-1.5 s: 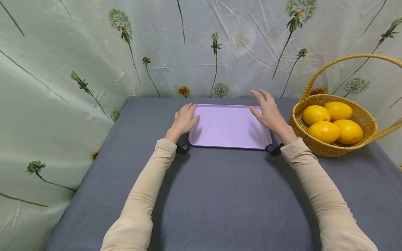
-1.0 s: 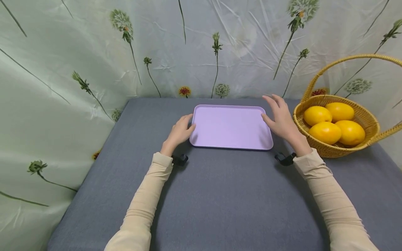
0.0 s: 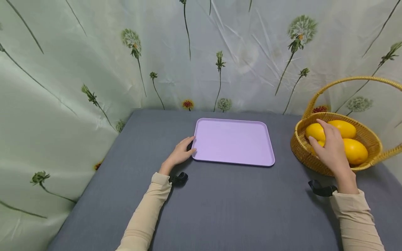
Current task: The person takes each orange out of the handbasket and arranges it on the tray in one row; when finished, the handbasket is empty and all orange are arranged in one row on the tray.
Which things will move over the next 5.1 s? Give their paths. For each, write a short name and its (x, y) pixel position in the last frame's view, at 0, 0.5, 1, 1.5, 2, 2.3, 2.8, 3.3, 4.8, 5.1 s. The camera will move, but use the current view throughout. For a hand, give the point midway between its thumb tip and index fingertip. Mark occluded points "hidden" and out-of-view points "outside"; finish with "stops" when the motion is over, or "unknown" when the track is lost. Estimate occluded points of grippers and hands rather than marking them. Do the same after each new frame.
orange: (318, 149) (318, 149) (318, 149) (322, 147) (320, 146) (320, 146) (320, 145) (320, 141) (313, 130) (309, 128)
right hand: (314, 128) (329, 132) (329, 140) (324, 142) (317, 142) (318, 143) (320, 139) (323, 136) (319, 128) (315, 127)

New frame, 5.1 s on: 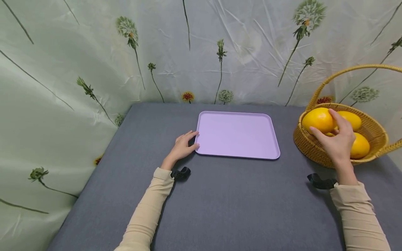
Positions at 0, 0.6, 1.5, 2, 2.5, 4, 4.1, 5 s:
orange: (318, 121) (306, 121) (276, 121) (260, 123) (248, 125) (214, 119) (211, 119) (206, 120)
right hand: (321, 119) (307, 119) (275, 121) (259, 120) (246, 121) (215, 115) (213, 115) (207, 116)

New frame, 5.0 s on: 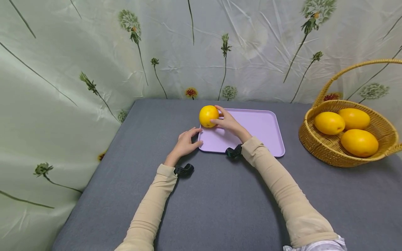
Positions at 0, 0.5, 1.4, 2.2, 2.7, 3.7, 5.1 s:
right hand: (211, 113) (213, 111) (227, 111) (243, 110) (256, 110) (292, 105) (338, 100)

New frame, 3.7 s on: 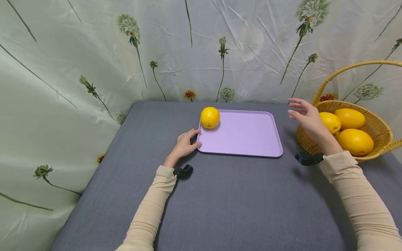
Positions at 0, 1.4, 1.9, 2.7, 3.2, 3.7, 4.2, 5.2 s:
orange: (329, 123) (329, 123) (329, 123) (323, 125) (318, 126) (321, 127) (322, 121) (325, 112)
right hand: (288, 105) (333, 100) unknown

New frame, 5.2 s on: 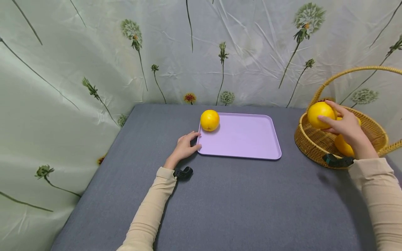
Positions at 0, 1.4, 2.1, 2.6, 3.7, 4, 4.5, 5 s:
orange: (322, 115) (304, 109) (284, 112) (272, 114) (247, 123) (247, 124) (235, 123) (226, 121)
right hand: (322, 107) (307, 104) (286, 106) (273, 108) (246, 118) (246, 118) (236, 116) (226, 115)

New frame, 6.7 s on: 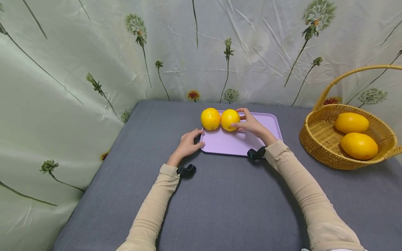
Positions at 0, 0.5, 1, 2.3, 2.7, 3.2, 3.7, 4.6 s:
right hand: (233, 118) (234, 116) (238, 116) (269, 118) (281, 118) (300, 118) (330, 118) (367, 117)

